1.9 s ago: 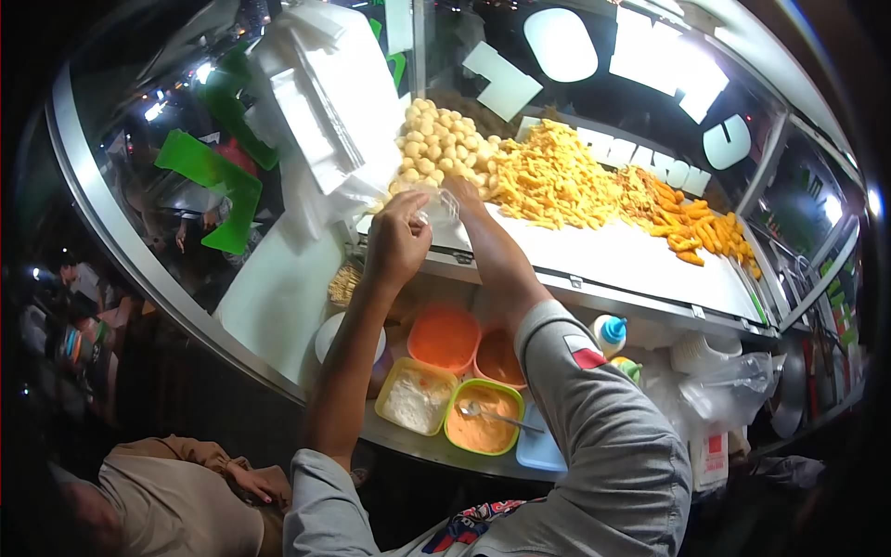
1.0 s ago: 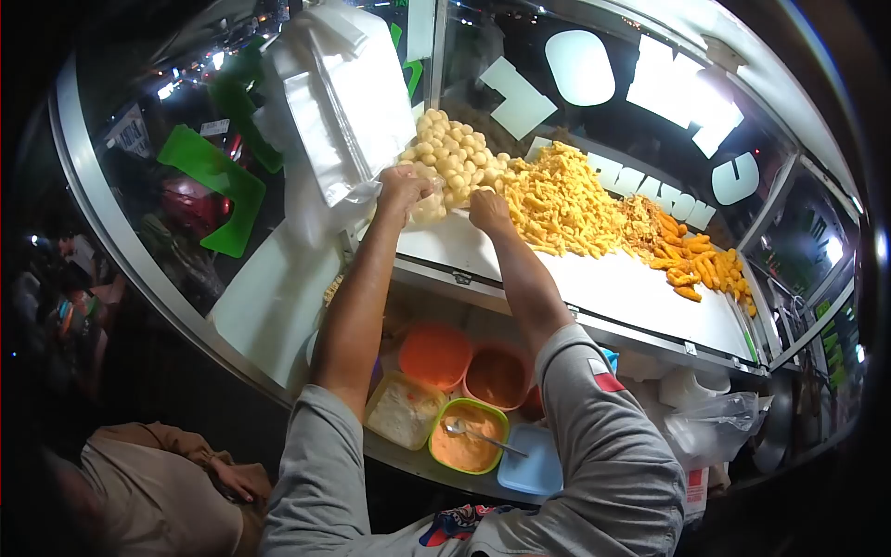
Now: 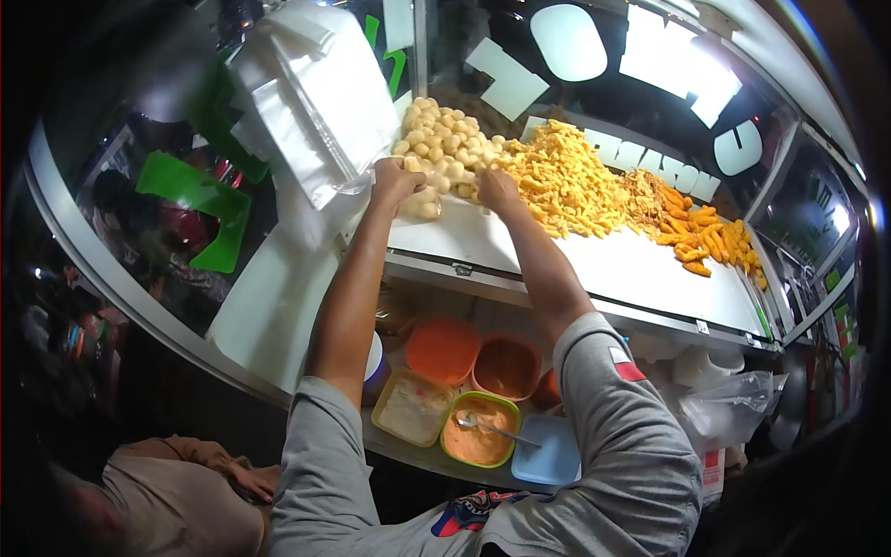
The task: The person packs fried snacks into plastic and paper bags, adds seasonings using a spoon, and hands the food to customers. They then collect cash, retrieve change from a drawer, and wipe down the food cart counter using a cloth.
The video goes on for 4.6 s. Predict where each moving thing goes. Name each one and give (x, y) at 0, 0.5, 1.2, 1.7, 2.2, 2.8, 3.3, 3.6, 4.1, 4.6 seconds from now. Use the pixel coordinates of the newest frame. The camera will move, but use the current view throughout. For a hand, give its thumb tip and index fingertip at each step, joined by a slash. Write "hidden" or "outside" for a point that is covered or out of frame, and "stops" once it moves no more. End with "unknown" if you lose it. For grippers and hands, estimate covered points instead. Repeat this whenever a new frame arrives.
small clear snack bag: (420, 201) (425, 193) (425, 191) (420, 192) (416, 192) (423, 195) (437, 192) (432, 191) stops
white plastic scoop: (466, 185) (430, 134) (446, 136) (450, 199) (435, 130) (471, 189) (444, 147) (464, 134) (494, 201) (494, 201)
left hand: (423, 178)/(419, 173) (425, 169)/(413, 164) (428, 160)/(424, 158) (422, 175)/(407, 164) (424, 157)/(419, 159) (420, 168)/(413, 161) (440, 167)/(436, 163) (426, 170)/(425, 164) (432, 176)/(425, 161) (427, 181)/(418, 164)
right hand: (479, 183)/(482, 184) (465, 128)/(463, 129) (475, 129)/(477, 132) (474, 185)/(474, 185) (463, 114)/(463, 117) (483, 179)/(482, 180) (471, 128)/(476, 133) (492, 117)/(494, 122) (434, 146)/(434, 142) (439, 178)/(425, 168)

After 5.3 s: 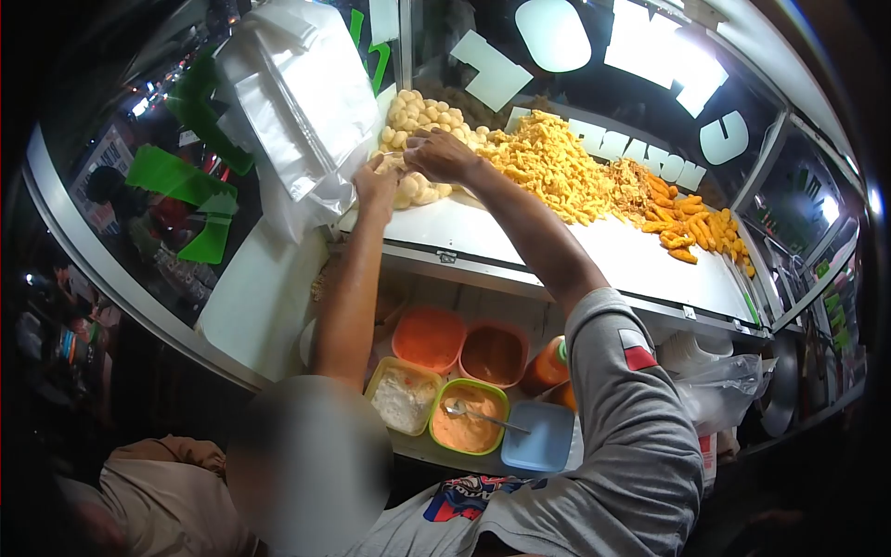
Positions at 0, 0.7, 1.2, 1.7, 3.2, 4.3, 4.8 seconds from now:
small clear snack bag: (411, 187) (505, 226) (507, 494) (485, 517) (399, 447) (368, 416) (387, 378)
metal spoon: (477, 415) (477, 415) (477, 415) (477, 415) (438, 382) (436, 341) (444, 324)
left hand: (407, 168)/(383, 156) (527, 266)/(497, 208) (531, 504)/(498, 473) (507, 523)/(479, 507) (427, 459)/(386, 444) (401, 426)/(357, 405) (412, 397)/(373, 363)
right hand: (411, 169)/(417, 160) (548, 174)/(563, 163) (749, 454)/(747, 449) (729, 423)/(737, 425) (490, 424)/(483, 423) (438, 354)/(434, 348) (473, 343)/(468, 342)

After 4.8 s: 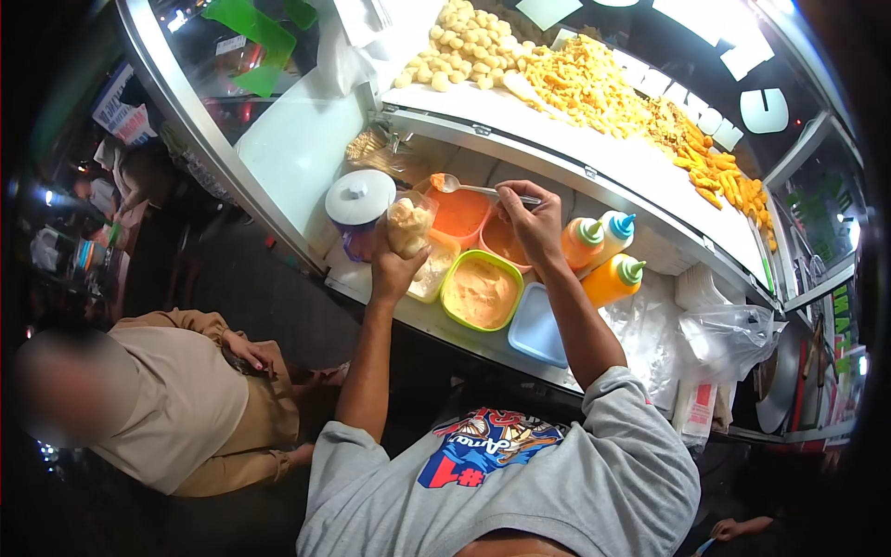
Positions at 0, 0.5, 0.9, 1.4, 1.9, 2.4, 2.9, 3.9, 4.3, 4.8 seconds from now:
small clear snack bag: (408, 226) (432, 245) (440, 244) (447, 243) (447, 238) (392, 233) (412, 221) (416, 354) (377, 378) (355, 388)
metal spoon: (471, 188) (507, 237) (519, 240) (505, 248) (486, 227) (458, 230) (455, 201) (460, 214) stops
brown wiping cloth: hidden hidden hidden hidden hidden hidden hidden (708, 355) (665, 406) (391, 296)
left hand: (430, 249)/(398, 209) (456, 267)/(425, 228) (462, 268)/(435, 230) (467, 268)/(442, 230) (466, 261)/(441, 222) (421, 250)/(387, 217) (431, 243)/(400, 206) (433, 359)/(403, 333) (398, 376)/(365, 357) (376, 390)/(342, 370)
right hand: (498, 193)/(493, 193) (519, 249)/(516, 244) (536, 253)/(530, 248) (516, 256)/(512, 250) (530, 267)/(523, 259) (476, 236)/(467, 233) (494, 222)/(484, 216) (701, 366)/(709, 357) (667, 415)/(667, 397) (404, 305)/(395, 290)

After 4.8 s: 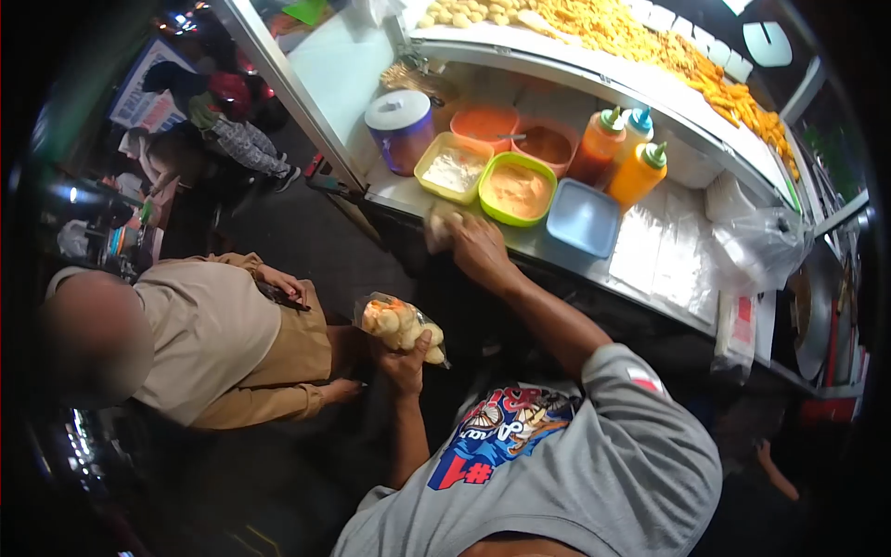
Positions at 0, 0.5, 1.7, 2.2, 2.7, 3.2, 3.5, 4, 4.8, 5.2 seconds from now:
small clear snack bag: (401, 327) (391, 329) (715, 262) (696, 73) (689, 76) (702, 73) stops
brown wiping cloth: (443, 230) (431, 304) hidden hidden hidden (783, 349) stops
translucent plastic carrier bag: hidden hidden hidden hidden hidden hidden hidden (769, 324) (816, 230) (810, 259)
bundle of folded plastic bags: hidden hidden hidden hidden hidden (703, 285) (703, 285) (721, 301) (717, 238) (730, 195)
left hand: (426, 333)/(386, 310) (426, 345)/(387, 311) (768, 309)/(773, 266) (716, 353)/(728, 315) (688, 353)/(684, 352) (715, 326)/(710, 320) (722, 314)/(714, 306) (768, 304)/(758, 285) (726, 254)/(738, 228) (735, 204)/(733, 176)
right hand: (458, 235)/(448, 219) (451, 310)/(453, 300) (808, 288)/(805, 279) (728, 63)/(729, 69) (737, 92)/(737, 99) (725, 313)/(730, 309) (728, 308)/(729, 308) (788, 296)/(779, 300) (809, 242)/(811, 226) (816, 293)/(821, 280)

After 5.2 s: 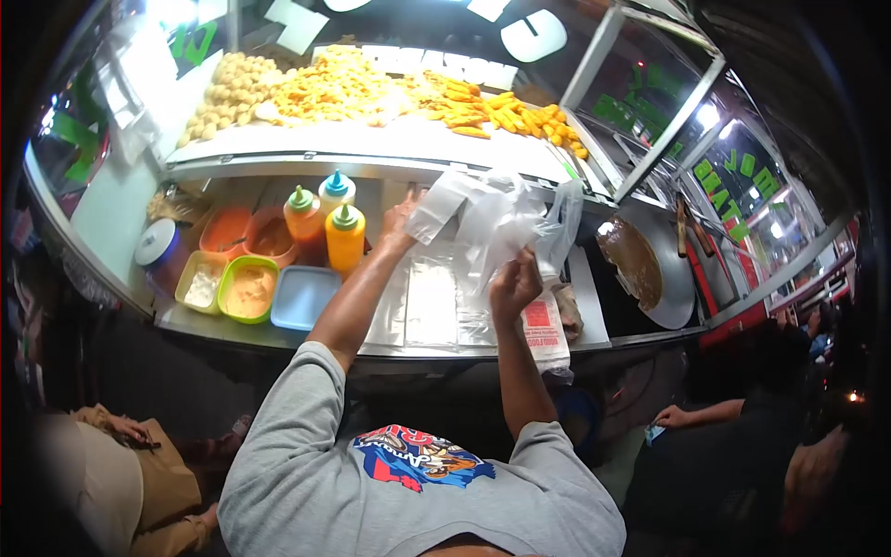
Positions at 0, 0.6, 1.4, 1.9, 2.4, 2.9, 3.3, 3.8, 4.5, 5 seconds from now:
small clear snack bag: (394, 104) (394, 104) hidden hidden hidden hidden hidden hidden (377, 111) (393, 89)
translucent plastic carrier bag: (487, 230) (407, 206) (396, 373) (387, 385) (382, 382) (361, 363) (353, 367) (323, 294) (287, 218) (378, 273)
bundle of folded plastic bags: (437, 206) (428, 207) (415, 209) stops
left hand: (428, 215)/(423, 190) (404, 239)/(412, 216) (359, 402)/(346, 353) (367, 374)/(361, 389) (375, 402)/(374, 366) (276, 411)/(326, 361) (354, 383)/(345, 362) (296, 297)/(288, 267) (253, 269)/(253, 244) (362, 338)/(370, 293)
right hand: (517, 256)/(512, 241) (417, 213)/(415, 208) (401, 350)/(395, 348) (405, 361)/(402, 359) (398, 370)/(396, 343) (412, 338)/(418, 339) (387, 361)/(402, 350) (348, 287)/(352, 287) (373, 105)/(380, 100) (399, 60)/(402, 63)

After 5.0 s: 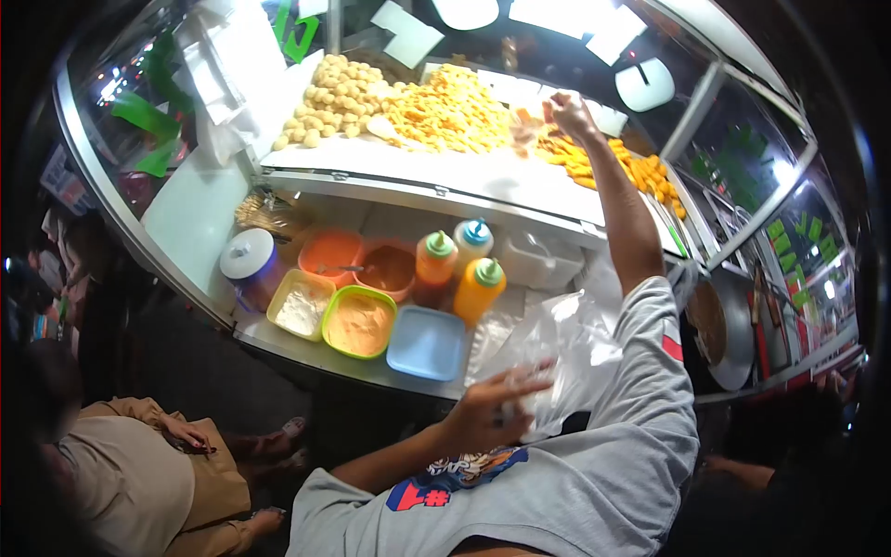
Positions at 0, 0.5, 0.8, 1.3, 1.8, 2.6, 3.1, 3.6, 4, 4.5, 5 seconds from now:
small clear snack bag: (528, 131) (553, 379) (559, 397) (528, 384) (397, 389) (263, 361) (314, 352) (291, 398) (257, 448) (281, 480) (211, 472)
translucent plastic carrier bag: (554, 359) (531, 384) (570, 412) (527, 354) (413, 373) (266, 338) (304, 331) (296, 405) (268, 472) (273, 484) (195, 447)
banknote: hidden hidden hidden hidden hidden hidden hidden outside outside outside (237, 547)
left hand: (529, 417)/(548, 380) (522, 400)/(514, 365) (549, 421)/(553, 370) (544, 397)/(535, 375) (427, 417)/(402, 381) (302, 373)/(271, 353) (340, 360)/(309, 332) (332, 414)/(292, 385) (295, 472)/(255, 431) (294, 480)/(266, 467) (257, 487)/(233, 474)
right hand: (544, 106)/(544, 108) (577, 338)/(572, 339) (576, 373)/(574, 375) (555, 378)/(554, 367) (351, 320)/(321, 306) (227, 170)/(223, 173) (297, 310)/(285, 286) (263, 408)/(242, 390) (230, 485)/(228, 480) (213, 461)/(210, 452) (230, 455)/(217, 479)

